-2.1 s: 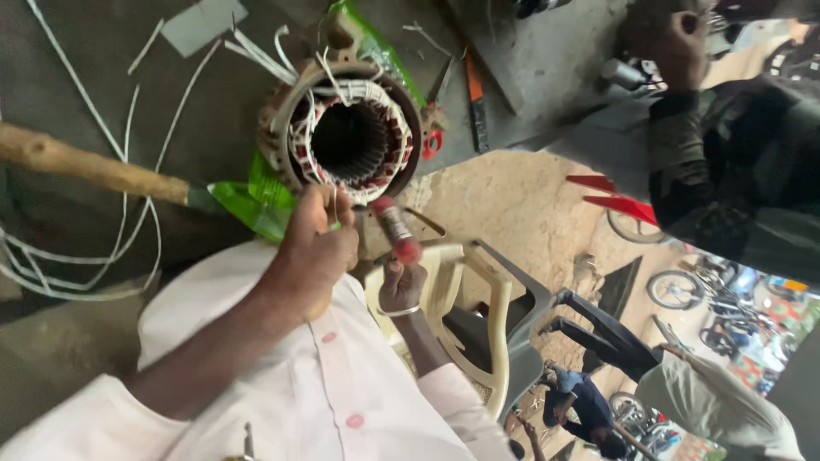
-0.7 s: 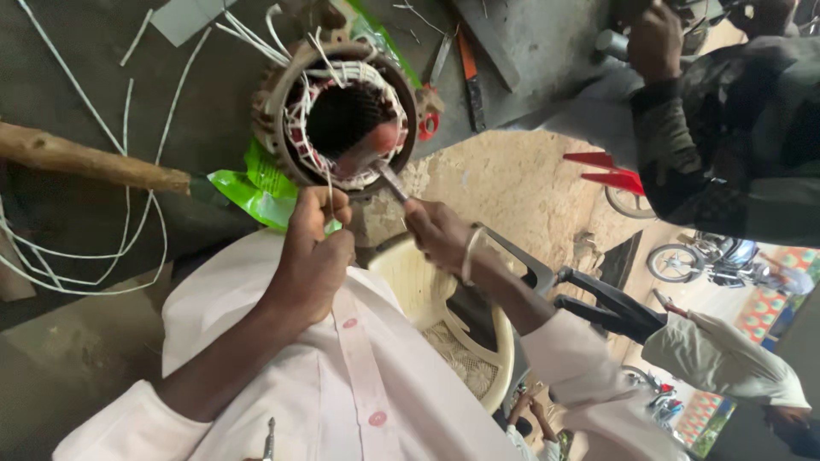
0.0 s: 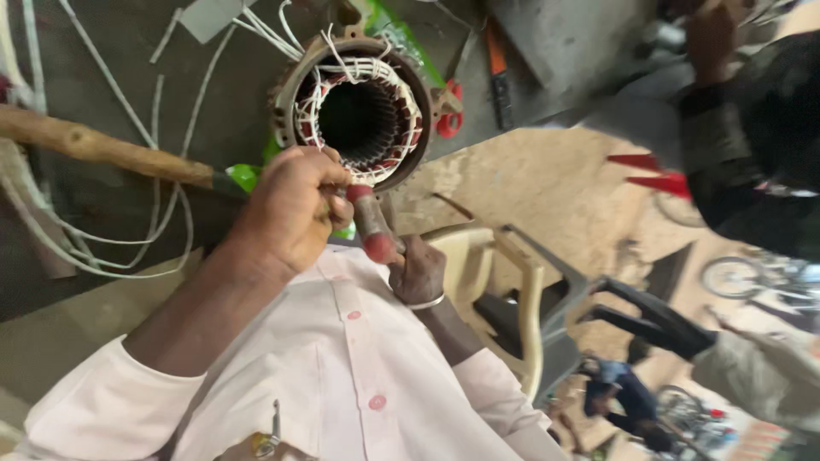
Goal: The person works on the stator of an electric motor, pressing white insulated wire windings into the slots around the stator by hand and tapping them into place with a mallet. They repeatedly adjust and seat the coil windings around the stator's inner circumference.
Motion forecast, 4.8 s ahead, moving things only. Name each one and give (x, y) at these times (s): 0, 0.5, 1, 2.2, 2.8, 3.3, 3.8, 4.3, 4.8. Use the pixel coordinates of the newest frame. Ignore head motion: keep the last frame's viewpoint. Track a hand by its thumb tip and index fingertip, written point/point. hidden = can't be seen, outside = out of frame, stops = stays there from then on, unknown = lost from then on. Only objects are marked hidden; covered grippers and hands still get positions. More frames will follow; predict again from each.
red-tipped mallet: (388, 238) (397, 211) (367, 200) (432, 47) stops
white binding cord: (336, 164) (338, 175) (309, 162) (338, 142) (296, 146) (293, 149) (285, 173) (327, 110) (314, 105)
left hand: (339, 165)/(331, 158) (334, 162)/(326, 166) (297, 139)/(306, 157) (329, 31)/(327, 23) (287, 146)/(285, 149) (285, 141)/(272, 136) (264, 180)/(272, 183) (344, 20)/(335, 35) (286, 121)/(279, 116)
right hand: (385, 244)/(399, 243) (403, 228)/(403, 224) (387, 220)/(397, 226) (300, 185)/(312, 142) (309, 177)/(309, 137) (300, 180)/(308, 141) (295, 185)/(305, 143) (299, 189)/(313, 143) (297, 192)/(309, 149)

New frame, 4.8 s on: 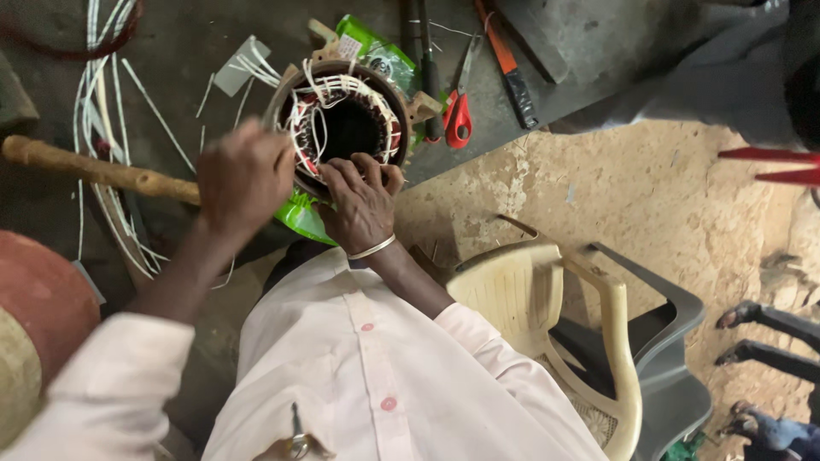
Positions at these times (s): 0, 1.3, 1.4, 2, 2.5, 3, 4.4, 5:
white binding cord: (318, 128) (301, 167) (293, 176) (291, 183) hidden hidden (301, 176) (338, 200)
left hand: (294, 145)/(288, 141) (298, 167)/(289, 176) (293, 181)/(284, 200) (290, 216)/(282, 213) (400, 135)/(379, 151) (386, 148)/(363, 126) (299, 180)/(293, 189) (354, 274)/(338, 240)
right hand: (316, 208)/(318, 167) (313, 204)/(316, 165) (312, 204)/(316, 165) (298, 170)/(318, 176) (313, 195)/(319, 164) (305, 197)/(319, 162) (305, 199)/(314, 159) (356, 209)/(343, 162)

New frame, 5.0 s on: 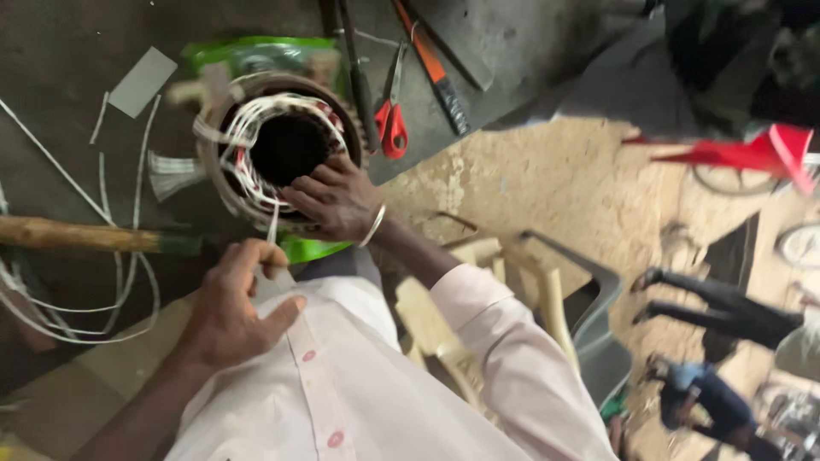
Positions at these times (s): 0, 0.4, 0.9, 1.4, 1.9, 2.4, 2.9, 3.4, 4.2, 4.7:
red-tipped mallet: (354, 58) (346, 39) (445, 27) (432, 77) (422, 149) (410, 174) (396, 165) (400, 155) (378, 57) (368, 76)
white binding cord: (273, 224) (308, 225) (320, 210) (337, 202) (337, 205) (332, 209) (326, 217) (319, 217) hidden hidden
green plastic packet: (279, 143) (281, 127) stops
left hand: (299, 301)/(278, 266) (356, 291)/(326, 248) (362, 253)/(342, 244) (388, 254)/(367, 233) (388, 254)/(366, 231) (390, 260)/(359, 239) (398, 268)/(356, 243) (378, 264)/(347, 243) (308, 123)/(297, 134) (292, 108)/(283, 118)
right hand: (293, 229)/(274, 181) (332, 86)/(337, 41) (444, 51)/(438, 87) (451, 138)/(473, 162) (449, 170)/(476, 177) (440, 184)/(470, 185) (418, 176)/(448, 171) (426, 187)/(455, 200) (391, 80)/(398, 63) (290, 229)/(275, 188)

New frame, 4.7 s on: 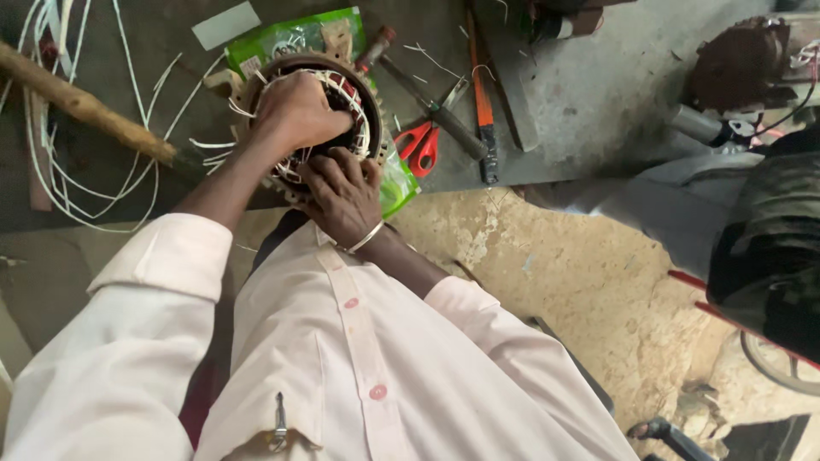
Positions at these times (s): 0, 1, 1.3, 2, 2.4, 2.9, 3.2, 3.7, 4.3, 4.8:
white binding cord: hidden (267, 169) (281, 188) (315, 132) (296, 154) (277, 153) (277, 150) (289, 142) (305, 132) (278, 145)
left hand: (342, 101)/(332, 106) (269, 164)/(255, 155) (282, 200)/(281, 207) (314, 97)/(302, 84) (291, 158)/(286, 160) (265, 147)/(259, 142) (262, 148)/(258, 153) (345, 106)/(322, 100) (279, 113)/(272, 108) (267, 146)/(263, 149)
right hand: (296, 205)/(299, 163) (290, 204)/(293, 162) (294, 207)/(298, 163) (296, 198)/(304, 154) (299, 195)/(305, 155) (296, 203)/(300, 155) (295, 201)/(300, 157) (279, 212)/(294, 156) (297, 192)/(293, 152) (289, 189)/(291, 148)

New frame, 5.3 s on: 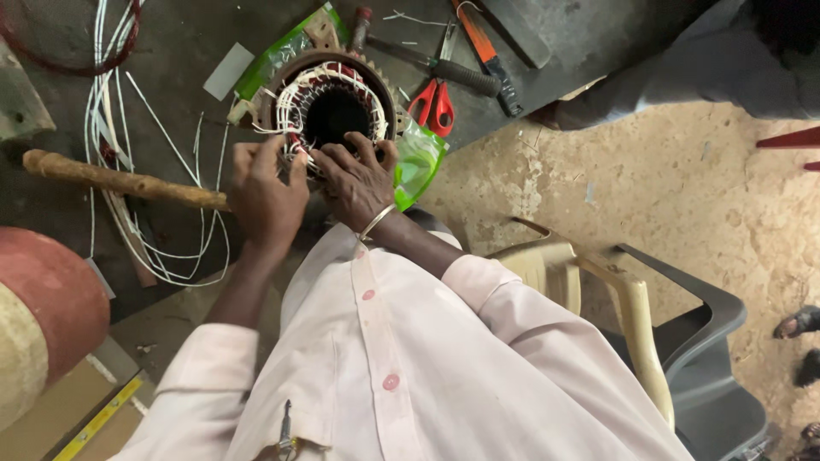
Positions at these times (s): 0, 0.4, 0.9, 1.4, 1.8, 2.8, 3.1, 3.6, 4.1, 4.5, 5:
red-tipped mallet: (418, 60) (418, 60) (418, 60) (418, 60) (424, 30) (472, 196) (505, 177) (473, 129) (464, 136) (452, 141) (448, 184)
electric motor stator: (328, 115) (329, 117) (320, 81) (326, 93) stops
white binding cord: (295, 154) (275, 184) (312, 155) (342, 166) (343, 166) (328, 143) (334, 150) (348, 158) (347, 159) (339, 160) (330, 171)
green plastic packet: (340, 109) (346, 117) (333, 89) (329, 104) stops
left hand: (297, 153)/(282, 145) (263, 202)/(265, 198) (326, 197)/(304, 186) (378, 202)/(355, 194) (369, 205)/(353, 191) (368, 203)/(355, 175) (373, 218)/(357, 181) (397, 227)/(372, 184) (389, 234)/(370, 184) (373, 230)/(357, 182) (355, 235)/(338, 194)
right hand: (326, 191)/(313, 151) (306, 196)/(310, 155) (361, 177)/(340, 132) (423, 17)/outside (419, 31)/outside (463, 206)/(471, 208) (484, 190)/(496, 200) (482, 136)/(503, 162) (455, 147)/(485, 166) (449, 143)/(482, 159) (451, 188)/(473, 185)

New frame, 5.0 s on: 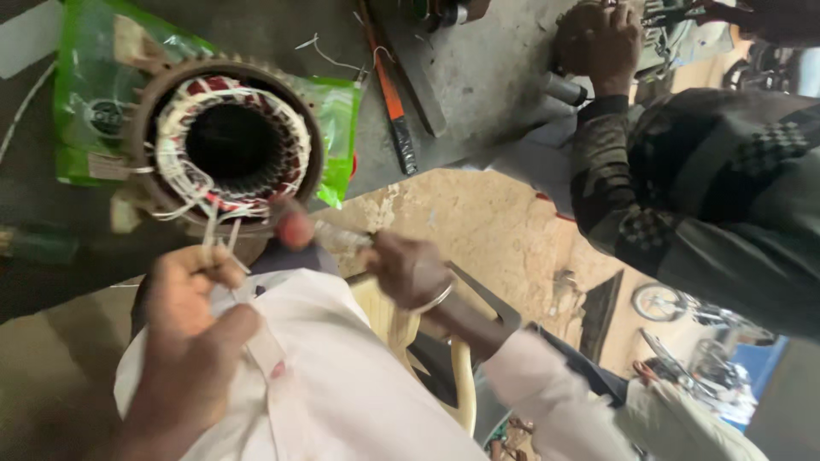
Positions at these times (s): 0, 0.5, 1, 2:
red-tipped mallet: (340, 237) (339, 215) (317, 172) (432, 102)
white binding cord: (218, 234) (198, 228) (217, 232) (166, 189)
left hand: (248, 316)/(227, 264) (222, 285)/(196, 252) (256, 291)/(227, 247) (128, 227)/(127, 196)
right hand: (354, 256)/(374, 253) (347, 228)/(360, 232) (354, 194)/(374, 191) (418, 134)/(426, 122)

